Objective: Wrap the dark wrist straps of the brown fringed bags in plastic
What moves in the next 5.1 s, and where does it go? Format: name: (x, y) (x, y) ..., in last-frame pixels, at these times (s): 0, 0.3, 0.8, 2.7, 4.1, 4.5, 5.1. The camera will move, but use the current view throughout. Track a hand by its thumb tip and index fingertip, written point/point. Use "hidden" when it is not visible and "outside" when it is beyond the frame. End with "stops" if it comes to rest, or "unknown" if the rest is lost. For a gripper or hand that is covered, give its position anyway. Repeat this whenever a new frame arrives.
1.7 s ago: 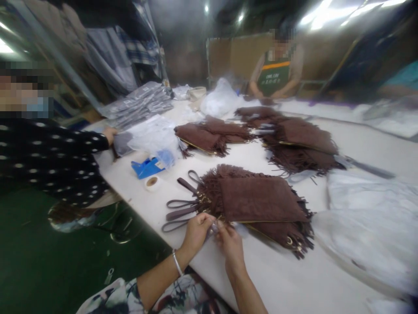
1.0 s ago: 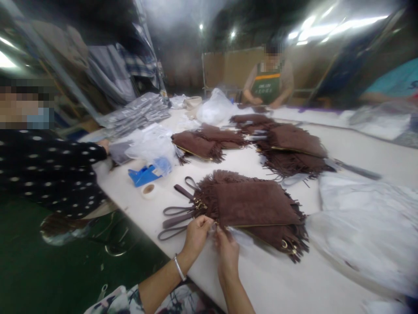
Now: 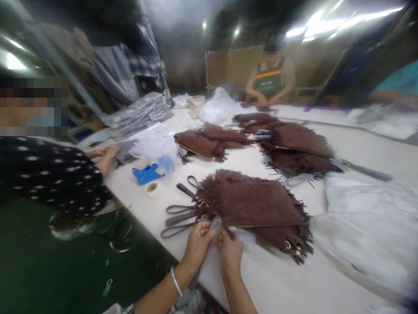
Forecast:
brown fringed bag: (256, 203) (253, 204) (255, 205) hidden (253, 207) (247, 207) (245, 204)
clear plastic strap sleeve: (206, 253) (203, 260) (199, 273) hidden (204, 269) (200, 266) hidden
right hand: (222, 227)/(221, 234) (223, 227)/(224, 234) (218, 237)/(217, 239) outside/(323, 302) unknown

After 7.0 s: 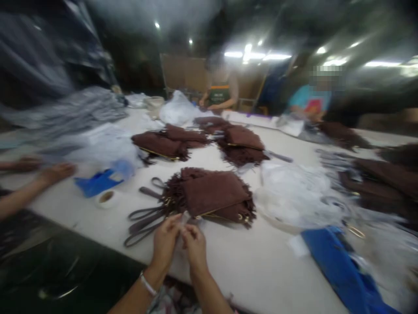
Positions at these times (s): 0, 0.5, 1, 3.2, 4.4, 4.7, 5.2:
clear plastic strap sleeve: (183, 235) (176, 266) (175, 265) (155, 240) stops
brown paper hang tag with string: hidden hidden hidden (366, 263) (246, 257) (250, 257) (239, 257)
right hand: (181, 227)/(180, 228) (183, 226)/(180, 231) (182, 228)/(179, 228) (364, 262)/(350, 254) (251, 256)/(248, 257) (255, 253)/(252, 254) (209, 262)/(205, 255)

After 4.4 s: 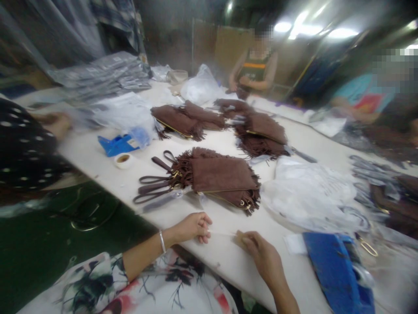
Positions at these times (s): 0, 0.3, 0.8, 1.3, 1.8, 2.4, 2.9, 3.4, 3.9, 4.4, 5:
clear plastic strap sleeve: (162, 201) (162, 201) (162, 201) (157, 203) (160, 215) (165, 230) (164, 231) hidden hidden hidden (175, 227)
brown paper hang tag with string: (242, 238) (246, 240) (235, 236) hidden hidden (193, 201) (191, 199) hidden hidden hidden (193, 203)
left hand: (211, 234)/(209, 225) (207, 234)/(208, 226) (202, 228)/(204, 231) (188, 192)/(189, 187) (185, 193)/(186, 195) (188, 186)/(189, 194) (186, 190)/(185, 195) (184, 191)/(183, 194) (184, 192)/(183, 194) (184, 191)/(184, 193) (188, 188)/(189, 192)
right hand: (247, 239)/(244, 240) (252, 238)/(249, 239) (206, 232)/(204, 226) (202, 213)/(200, 215) (195, 187)/(193, 188) (193, 186)/(192, 186) (190, 187)/(191, 188) (185, 185)/(188, 188) (187, 186)/(192, 193) (186, 184)/(191, 189) (188, 185)/(189, 189)

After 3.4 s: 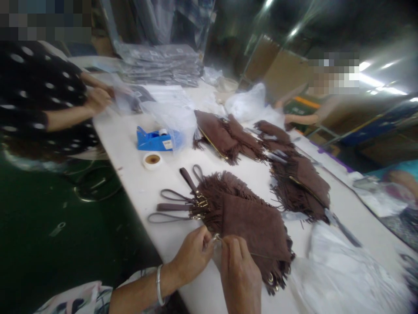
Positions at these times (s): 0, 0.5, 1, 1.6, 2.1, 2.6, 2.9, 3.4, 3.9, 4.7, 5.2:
brown paper hang tag with string: hidden hidden hidden (222, 268) (210, 259) (213, 256) (214, 256) (227, 280) (215, 290) (213, 260) (210, 256)
left hand: (213, 242)/(211, 245) (212, 243)/(212, 246) (215, 245)/(214, 247) (217, 236)/(216, 240) (207, 223)/(210, 227) (220, 238)/(220, 225) (221, 234)/(220, 235) (222, 242)/(214, 241) (213, 240)/(217, 245) (213, 245)/(218, 236) (208, 264)/(212, 231)
right hand: (225, 247)/(223, 246) (227, 250)/(226, 256) (224, 242)/(224, 245) (224, 241)/(220, 241) (222, 233)/(216, 229) (226, 235)/(220, 234) (230, 236)/(224, 234) (228, 275)/(225, 265) (219, 272)/(218, 271) (218, 264)/(216, 261) (211, 254)/(210, 250)

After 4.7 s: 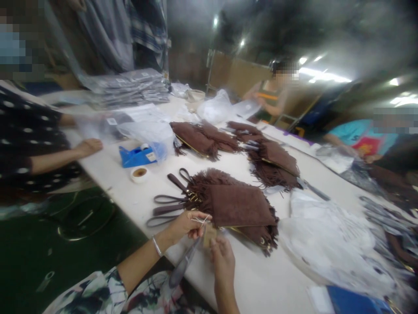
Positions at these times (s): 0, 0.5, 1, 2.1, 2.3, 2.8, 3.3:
brown fringed bag: (241, 206) (244, 205) (237, 206) (245, 206) (252, 215) hidden hidden
brown paper hang tag with string: (210, 237) (206, 234) (197, 225) hidden hidden hidden hidden
brown fringed bag: hidden hidden hidden hidden hidden (227, 199) (236, 202)
left hand: (206, 223)/(210, 218) (204, 238)/(205, 215) unknown
right hand: (214, 238)/(214, 239) (206, 231)/(206, 230) (205, 233)/(206, 241) (241, 217)/(237, 224) (260, 225)/(256, 223) unknown

